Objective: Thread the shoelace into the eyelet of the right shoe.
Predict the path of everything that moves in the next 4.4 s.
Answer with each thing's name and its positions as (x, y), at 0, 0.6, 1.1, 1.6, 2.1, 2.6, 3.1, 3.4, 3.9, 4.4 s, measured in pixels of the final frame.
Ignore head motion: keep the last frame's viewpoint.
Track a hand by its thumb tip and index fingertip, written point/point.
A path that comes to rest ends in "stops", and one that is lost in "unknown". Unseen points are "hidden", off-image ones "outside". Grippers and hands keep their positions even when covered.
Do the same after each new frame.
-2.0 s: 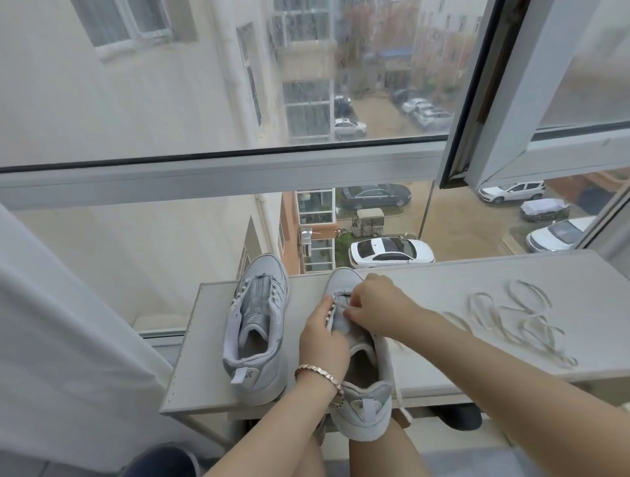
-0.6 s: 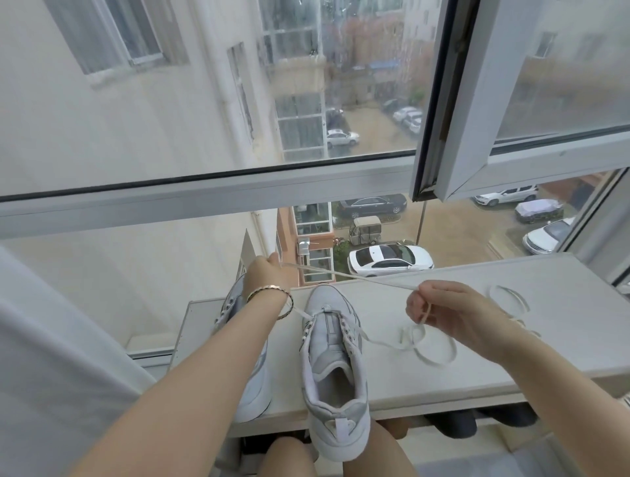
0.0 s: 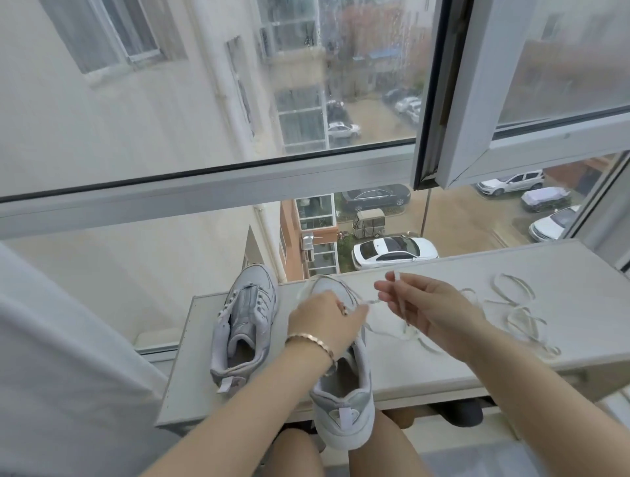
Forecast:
white flat shoelace: (376, 303) (371, 311) (373, 316) (375, 317) (376, 319) (373, 319) (373, 320) (368, 323) (363, 319) (349, 323)
left hand: (359, 299)/(341, 308) (357, 340)/(356, 329) (357, 340)/(357, 331) (358, 343)/(358, 330) (358, 345)/(358, 325) (355, 346)/(357, 326) (355, 346)/(358, 327) (355, 345)/(357, 326) (354, 344)/(356, 324) (356, 343)/(343, 305)
right hand: (391, 280)/(380, 278) (353, 319)/(359, 305) (358, 323)/(358, 323) (356, 323)/(359, 320) (355, 326)/(357, 320) (356, 323)/(359, 321) (355, 329)/(356, 323) (354, 332)/(357, 336) (350, 329)/(347, 332) (345, 337)/(333, 332)

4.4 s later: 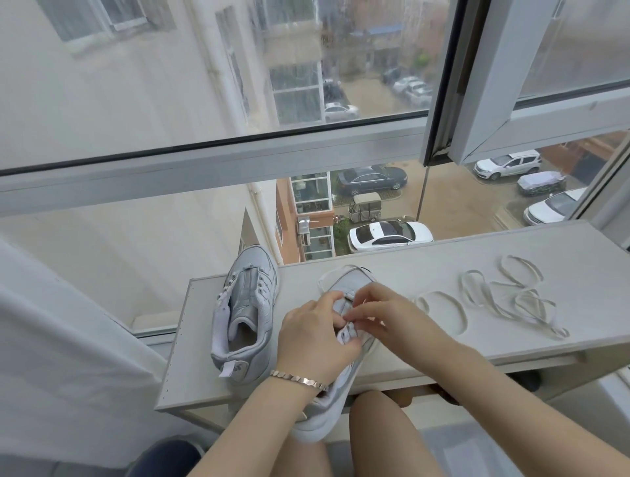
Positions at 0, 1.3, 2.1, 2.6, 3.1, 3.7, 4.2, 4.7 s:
white flat shoelace: (354, 305) (362, 289) (402, 318) (351, 303) (403, 324) (358, 308) (370, 311) (369, 301)
left hand: (362, 325)/(348, 286) (354, 312)/(338, 329) (357, 311)/(340, 315) (370, 339)/(347, 312) (376, 337)/(350, 302) (367, 328)/(348, 311) (366, 327)/(347, 309) (370, 323)/(354, 311)
right hand: (350, 319)/(338, 315) (358, 302)/(369, 303) (420, 322)/(469, 328) (344, 295)/(349, 299) (426, 314)/(436, 344) (352, 295)/(353, 302) (361, 300)/(365, 305) (367, 293)/(377, 312)

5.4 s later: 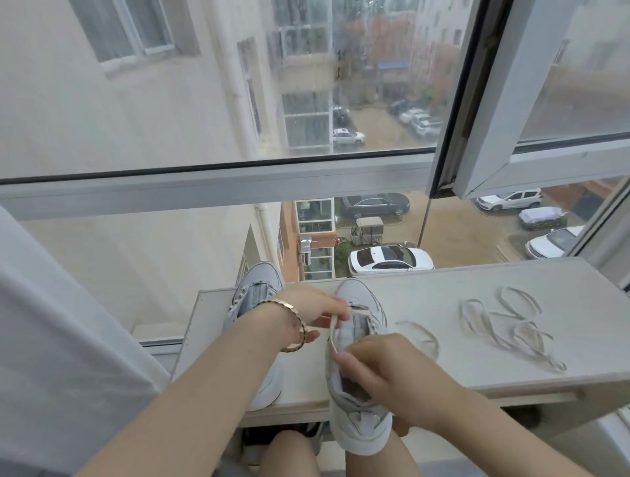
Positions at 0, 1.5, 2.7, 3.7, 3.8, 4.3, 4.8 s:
white flat shoelace: (337, 329) (340, 289) (357, 303) (368, 324) (371, 327) (371, 331) (373, 338)
left hand: (349, 314)/(349, 308) (345, 248)/(355, 257) (351, 279)/(352, 293) (334, 340)/(348, 336) (336, 338)/(350, 338) (347, 331)/(353, 320) (346, 332)/(351, 323)
right hand: (331, 355)/(367, 379) (326, 267)/(342, 300) (343, 263)/(337, 276) (348, 312)/(351, 313) (350, 314)/(354, 318) (352, 321)/(352, 315) (347, 322)/(358, 325)

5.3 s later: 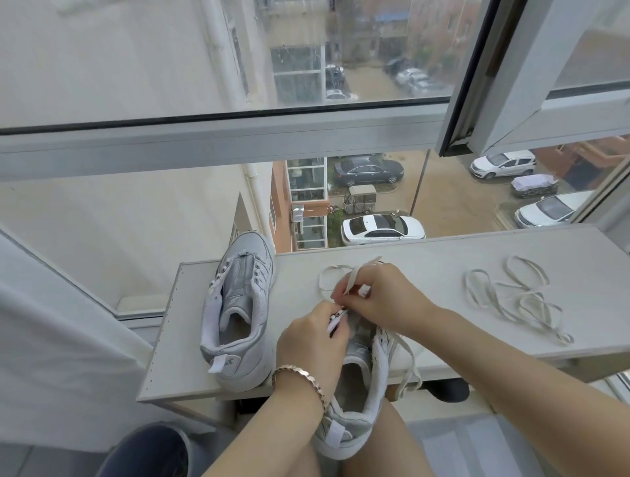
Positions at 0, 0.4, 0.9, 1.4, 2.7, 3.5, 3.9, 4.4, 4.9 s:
left hand: (344, 307)/(343, 309) (345, 307)/(344, 309) (341, 316)/(346, 317) (336, 312)/(339, 331) (345, 323)/(348, 316) (346, 333)/(346, 321) (341, 326)/(342, 316) (338, 312)/(342, 306) (339, 312)/(340, 310)
right hand: (337, 295)/(332, 294) (341, 293)/(331, 297) (295, 293)/(319, 298) (291, 273)/(303, 285) (348, 296)/(352, 298) (348, 303)/(349, 299) (337, 300)/(346, 299) (337, 295)/(343, 303) (340, 298)/(338, 291)

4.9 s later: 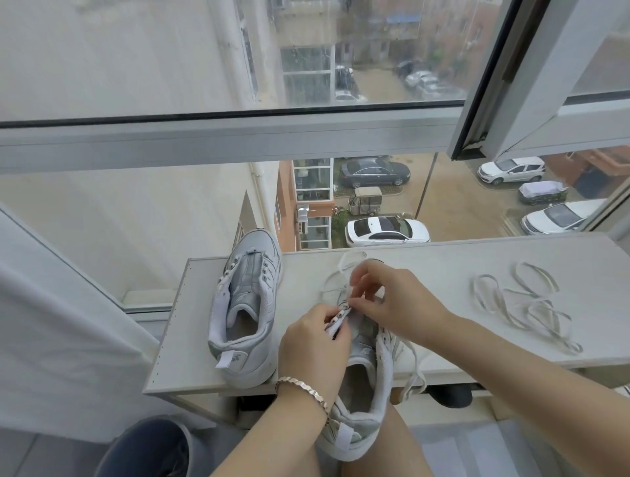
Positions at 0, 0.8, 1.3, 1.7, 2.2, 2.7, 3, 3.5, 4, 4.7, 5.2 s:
white and grey sneaker: (362, 357) (363, 357) (353, 341) (347, 327) (346, 325) (348, 335) (343, 339) stops
white flat shoelace: (350, 290) (373, 310) (370, 282) (349, 278) (369, 281) (354, 297) (338, 291) (371, 274) (342, 255) (338, 291) (339, 294)
left hand: (346, 313)/(347, 311) (347, 313)/(342, 327) (326, 301)/(324, 318) (319, 293)/(322, 296) (314, 292)/(319, 297) (317, 302)/(319, 306) (325, 287)/(330, 271) (349, 281)/(355, 293) (269, 228)/(264, 258) (324, 272)/(335, 258) (322, 271)/(324, 290)
right hand: (347, 299)/(345, 291) (347, 303)/(346, 307) (432, 170)/(419, 190) (343, 281)/(349, 272) (398, 237)/(394, 276) (343, 286)/(352, 288) (326, 299)/(345, 312) (395, 244)/(413, 285) (403, 248)/(419, 284) (340, 291)/(354, 304) (342, 335)/(346, 297)

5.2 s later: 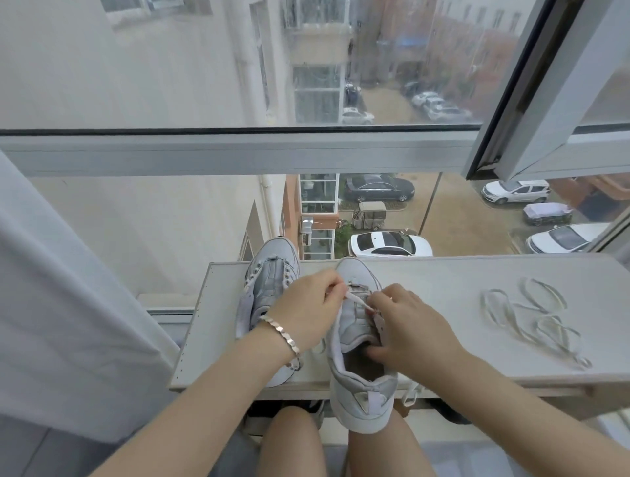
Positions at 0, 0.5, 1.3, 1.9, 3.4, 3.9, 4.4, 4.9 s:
white flat shoelace: (359, 300) (351, 293) (356, 297) (356, 297) (359, 297) (389, 289) (386, 274) (381, 314)
left hand: (344, 278)/(345, 296) (338, 284)/(333, 296) (349, 297)/(347, 301) (346, 288)/(343, 297) (351, 314)/(356, 312) (355, 319)/(361, 321) (356, 323)/(360, 323) (353, 331)/(361, 325)
right hand: (360, 340)/(363, 304) (373, 338)/(369, 324) (359, 317)/(361, 305) (360, 320)/(365, 301) (351, 296)/(354, 301) (429, 273)/(419, 275) (426, 243)/(432, 244) (361, 305)/(370, 307)

